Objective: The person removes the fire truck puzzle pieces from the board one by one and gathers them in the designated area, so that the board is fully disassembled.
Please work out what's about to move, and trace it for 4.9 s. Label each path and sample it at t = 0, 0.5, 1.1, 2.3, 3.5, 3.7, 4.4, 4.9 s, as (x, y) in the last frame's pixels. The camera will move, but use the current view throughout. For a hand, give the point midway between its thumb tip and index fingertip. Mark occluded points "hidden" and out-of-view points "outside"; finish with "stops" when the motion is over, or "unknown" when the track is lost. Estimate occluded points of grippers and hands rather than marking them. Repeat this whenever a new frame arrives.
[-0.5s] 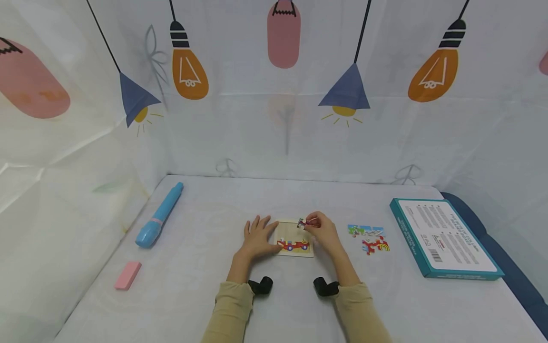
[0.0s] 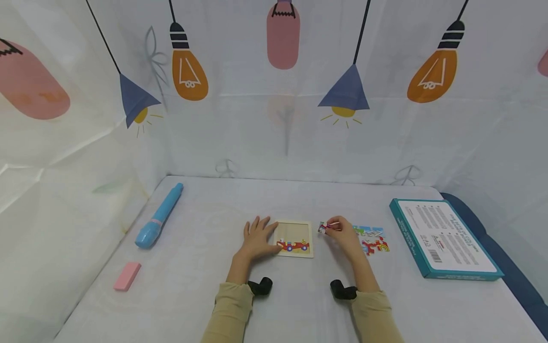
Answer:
puzzle piece with red and white truck cab: (324, 228) (342, 236) (352, 239) stops
puzzle piece with truck's rear wheel: (304, 247) (304, 247) (304, 247) (304, 247) (305, 246) (305, 244) (339, 241) (363, 247)
right hand: (329, 229) (349, 239) (359, 242) (321, 232) (304, 249) (306, 247) (341, 241) (365, 249)

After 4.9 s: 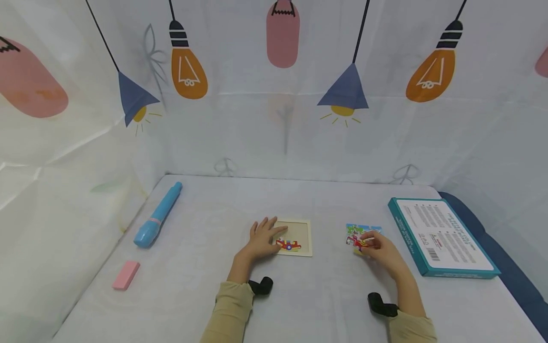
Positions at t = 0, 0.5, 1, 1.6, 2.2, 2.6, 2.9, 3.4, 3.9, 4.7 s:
puzzle piece with truck's rear wheel: (362, 246) (378, 251) (384, 254) (384, 252) (387, 260) stops
right hand: (364, 247) (380, 251) (389, 256) (385, 250) (348, 237) (328, 235) (312, 238) (296, 243) (292, 252) (296, 242)

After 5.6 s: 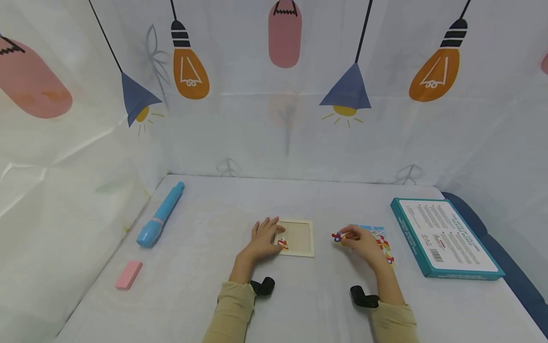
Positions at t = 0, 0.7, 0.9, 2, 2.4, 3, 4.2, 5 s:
puzzle piece with truck's front wheel: (339, 237) (366, 250) (370, 254) (371, 255) (372, 255) (372, 255) (372, 255) hidden
puzzle piece with truck's front bumper: (283, 244) (283, 244) (283, 244) (283, 244) (283, 244) (283, 244) (283, 243) (344, 245)
right hand: (343, 240) (373, 251) (377, 255) (345, 236) (326, 235) (299, 240) (283, 244) (347, 244)

